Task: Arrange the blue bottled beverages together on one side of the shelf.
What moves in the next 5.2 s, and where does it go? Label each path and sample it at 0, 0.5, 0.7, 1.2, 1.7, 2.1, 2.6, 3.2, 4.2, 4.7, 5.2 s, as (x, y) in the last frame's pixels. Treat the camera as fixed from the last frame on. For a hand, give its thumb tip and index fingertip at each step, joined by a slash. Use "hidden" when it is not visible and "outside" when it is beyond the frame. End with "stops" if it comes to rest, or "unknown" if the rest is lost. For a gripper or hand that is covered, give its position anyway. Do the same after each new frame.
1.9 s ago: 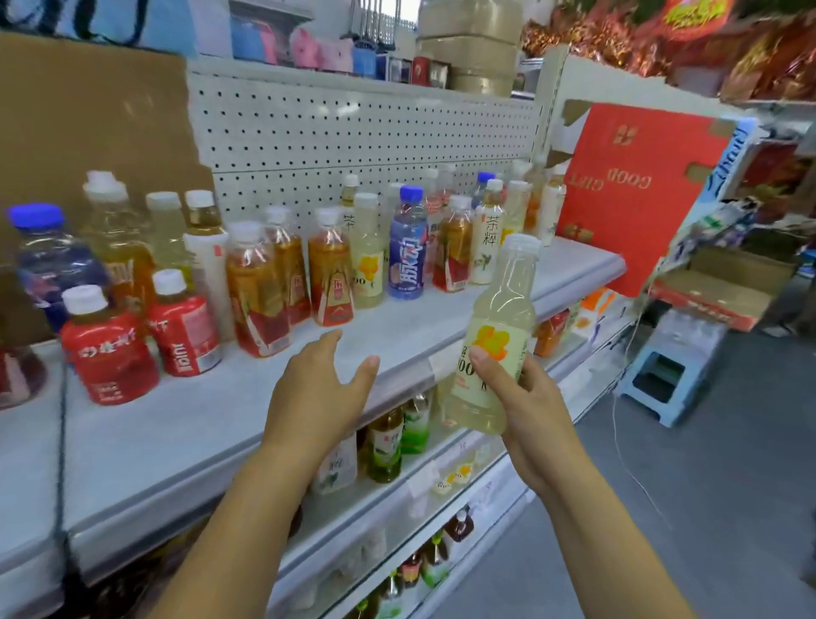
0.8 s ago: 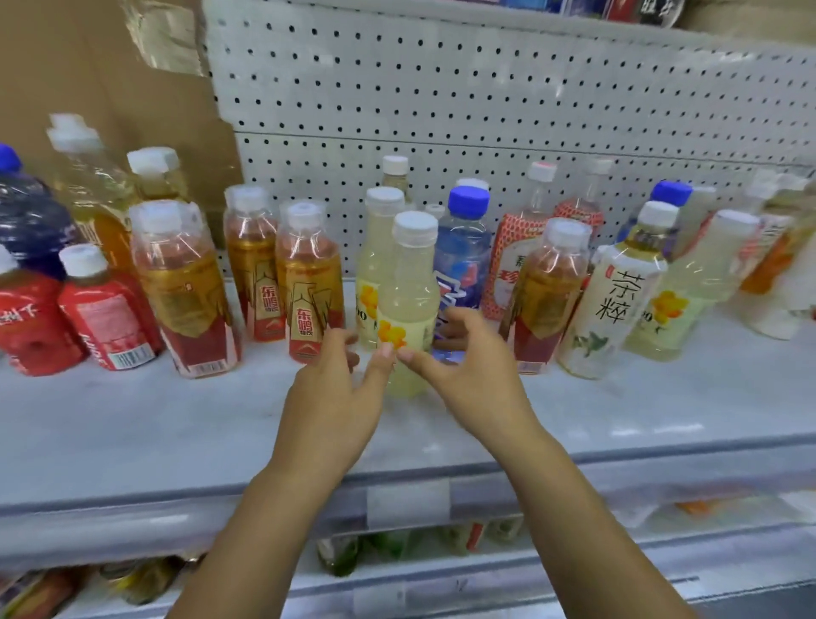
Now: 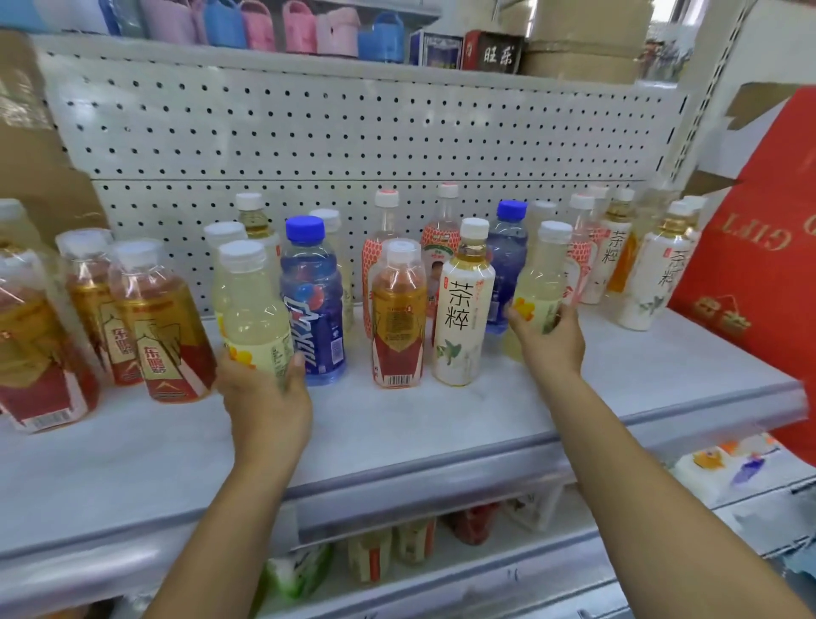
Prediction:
pale yellow juice bottle with white cap: (256, 325) (256, 326) (255, 328) (241, 324) (238, 351) (238, 351) (252, 322) (278, 312) stops
pale yellow juice bottle with white cap: (539, 291) (511, 351) (436, 358) (308, 334) (301, 338) (301, 338) (309, 334) (328, 320) (360, 308) stops
blue sports drink bottle: (312, 303) (312, 303) (312, 303) (312, 303) (312, 303) (307, 263) (382, 141) (544, 313) (512, 287) stops
red-patterned lychee soda bottle: (575, 255) (575, 255) (575, 255) (575, 255) (575, 255) (575, 255) (575, 255) (575, 255) (575, 255) (575, 255) (585, 270)
left hand: (299, 351)/(236, 336) (297, 357)/(233, 331) (272, 338)/(207, 324) (286, 319)/(207, 262) (322, 259)/(301, 241) (330, 284)/(299, 233) (355, 354)/(198, 311) (372, 343)/(233, 315) (430, 299)/(364, 272) (486, 331)/(424, 280) (474, 328)/(419, 286)
right hand: (510, 307)/(546, 299) (476, 379)/(508, 358) (409, 394)/(438, 352) (294, 389)/(322, 351) (272, 186)/(303, 199) (287, 215)/(326, 231) outside/(428, 2) (541, 179)/(559, 189) (537, 218)/(556, 200) (575, 262)/(595, 245) (564, 280)/(580, 256)

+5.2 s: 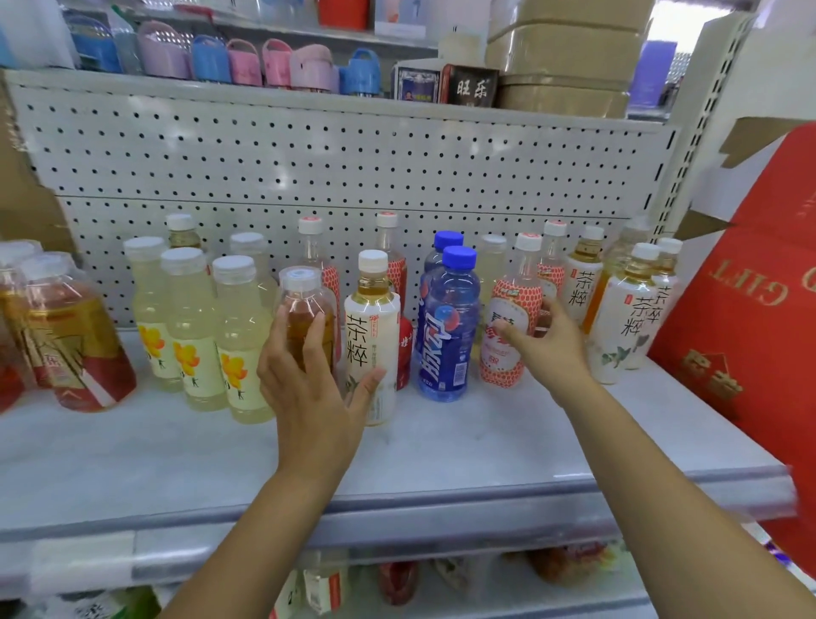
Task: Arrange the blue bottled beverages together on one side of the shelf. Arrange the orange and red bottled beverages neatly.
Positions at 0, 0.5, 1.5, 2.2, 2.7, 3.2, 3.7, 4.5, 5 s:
red-patterned lychee soda bottle: (513, 313) (518, 358) (416, 353) (424, 353) (418, 208) (326, 92) (312, 182) (318, 233) (313, 224)
red-patterned lychee soda bottle: (551, 265) (551, 265) (551, 265) (537, 290) (531, 190) (404, 95) (355, 172) (352, 246) (343, 224)
left hand: (376, 366)/(316, 317) (365, 363)/(308, 317) (391, 366)/(343, 320) (448, 274)/(440, 242) (416, 50)/(408, 53) outside (343, 149)/(334, 130) (338, 206)/(329, 210) (329, 236)/(331, 220)
right hand: (498, 322)/(524, 296) (498, 380)/(516, 344) (530, 291)/(538, 287) (534, 238)/(543, 221) (525, 93)/(530, 73) (406, 26)/(421, 0) (361, 131)/(372, 114) (354, 216)/(361, 209) (371, 228)/(386, 227)

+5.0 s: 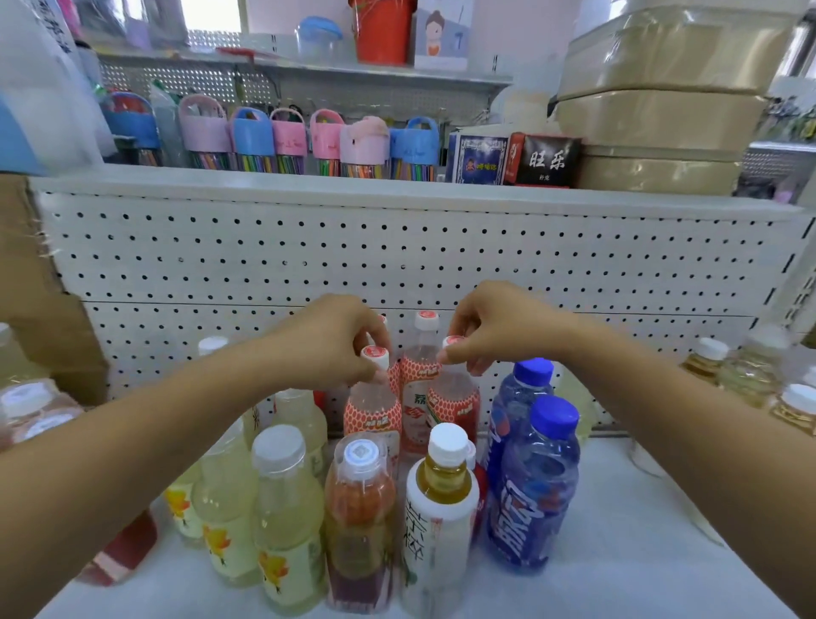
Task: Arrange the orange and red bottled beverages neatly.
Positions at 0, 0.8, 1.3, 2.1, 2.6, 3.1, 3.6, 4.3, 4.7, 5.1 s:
red-patterned lychee soda bottle: (372, 411) (376, 394) stops
red-patterned lychee soda bottle: (453, 402) (442, 388) stops
white-label tea bottle: (217, 369) (217, 369) (217, 369) (217, 369) (216, 379) (231, 244) (797, 377) outside outside outside
pale yellow juice bottle with white cap: (576, 396) (576, 396) (576, 396) (576, 396) (576, 396) (576, 396) (576, 396) (576, 396) (576, 396) (572, 428)
left hand: (391, 375)/(393, 351) (327, 353)/(326, 344) (218, 458)/(198, 413) (182, 481)/(180, 446) (94, 410)/(110, 395) (242, 320)/(191, 223) outside/(741, 325) outside/(651, 583) outside/(627, 589) outside
right hand: (440, 358)/(457, 350) (428, 363)/(426, 342) (242, 484)/(263, 413) (213, 473)/(243, 422) (186, 363)/(223, 354) (282, 134)/(283, 169) outside/(807, 200) outside outside (555, 454)/(571, 413)

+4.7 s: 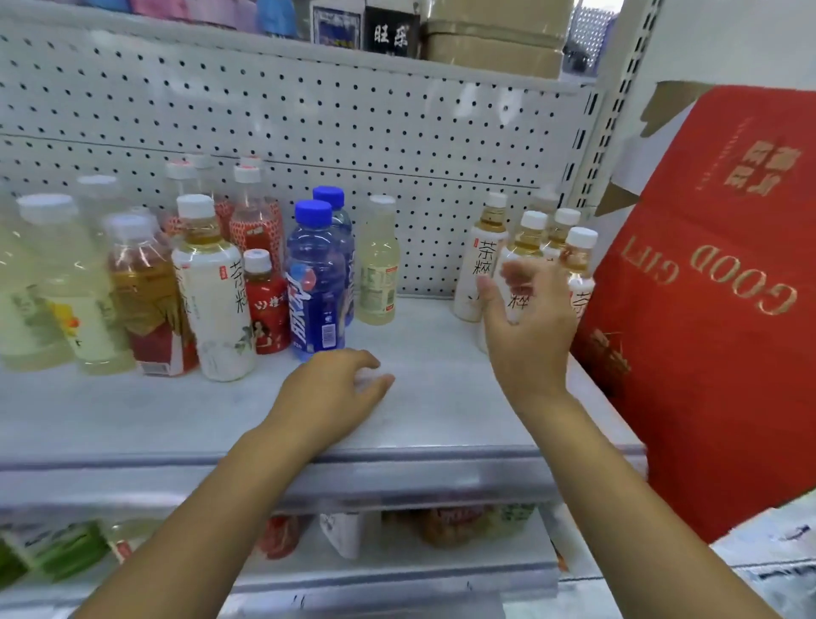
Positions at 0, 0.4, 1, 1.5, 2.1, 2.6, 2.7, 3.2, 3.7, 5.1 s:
pale yellow juice bottle with white cap: (377, 262) (378, 264) (336, 320) outside outside outside stops
left hand: (393, 374)/(379, 360) (282, 413)/(260, 398) (257, 330)/(281, 342) outside outside outside outside outside outside outside
right hand: (484, 276)/(508, 266) (358, 281)/(388, 260) (336, 329)/(332, 324) outside outside outside outside outside outside outside

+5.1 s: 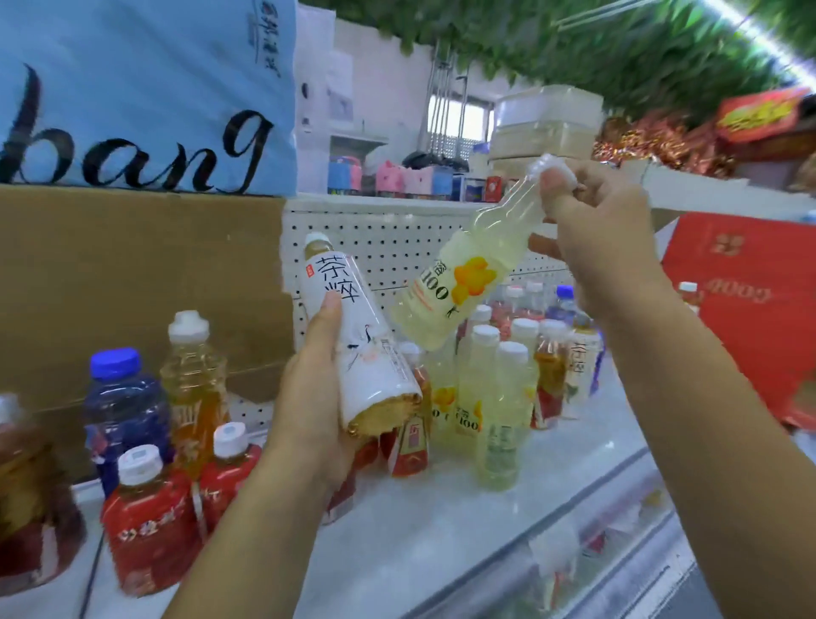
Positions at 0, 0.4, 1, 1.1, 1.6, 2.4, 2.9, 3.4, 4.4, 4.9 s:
white-label tea bottle: (357, 338) (483, 359) (592, 366) (615, 358) (718, 375) (702, 335) (702, 339) (702, 339) (702, 339) hidden
pale yellow juice bottle with white cap: (474, 262) (588, 371) (546, 394) stops
orange drink bottle with white sport cap: hidden hidden (649, 300) (649, 300) (649, 300) (649, 300) (649, 300) (637, 276) (751, 236) (753, 558)
left hand: (346, 298)/(376, 309) (487, 326)/(513, 330) (643, 356)/(607, 359) (662, 346)/(623, 352) (727, 356)/(721, 364) (683, 385)/(645, 383) (651, 351)/(615, 352) (630, 348)/(615, 368) (737, 257)/(687, 239) outside/(757, 486)
right hand: (545, 171)/(533, 171) (601, 308)/(599, 300) (621, 316)/(604, 327) (708, 317)/(664, 334) (751, 357)/(723, 369) (709, 336)/(714, 331) (716, 261)/(705, 272) (626, 270)/(627, 270) (751, 206)/(747, 188) outside/(737, 379)

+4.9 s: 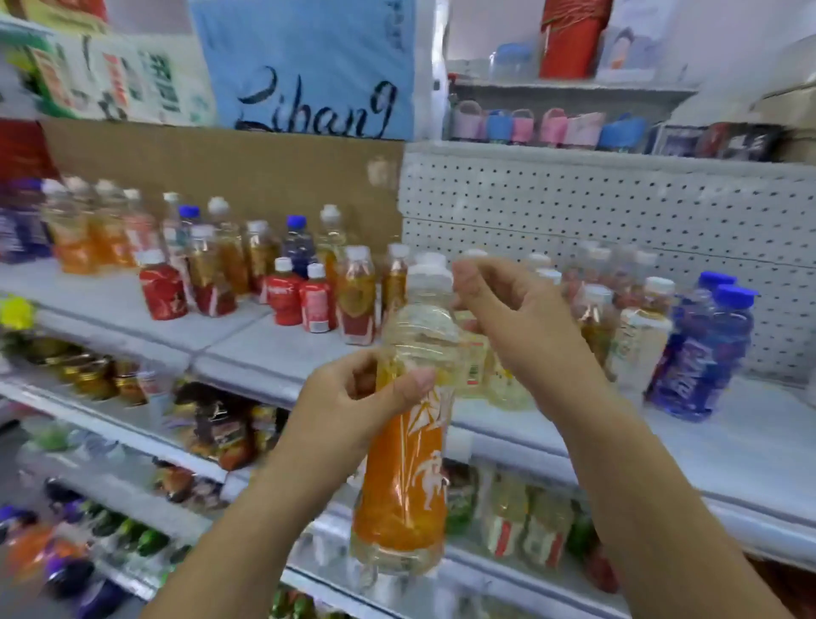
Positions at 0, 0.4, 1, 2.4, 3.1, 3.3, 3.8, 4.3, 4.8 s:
orange drink bottle with white sport cap: (411, 421) (173, 394) (113, 247) (200, 237) (194, 248) stops
gold and red energy drink bottle: (210, 272) (210, 272) (210, 272) (277, 300) (305, 284) (281, 273) stops
gold and red energy drink bottle: (260, 258) (260, 258) (260, 258) (260, 258) (258, 259) (257, 260) (251, 260) (256, 299) (365, 319)
left hand: (430, 379)/(425, 365) (157, 354)/(159, 356) (108, 220)/(101, 226) (204, 254)/(182, 224) (268, 231)/(253, 212) (262, 238)/(261, 228) (253, 239)/(249, 222) (244, 244)/(264, 235) (294, 236)/(276, 216)
right hand: (460, 264)/(446, 278) (267, 337)/(263, 338) (208, 247)/(222, 243) (281, 288)/(315, 284) (323, 297)/(355, 301) (298, 280)/(314, 277) (272, 273)/(291, 265) (217, 294)/(261, 277) (332, 306)/(372, 301)

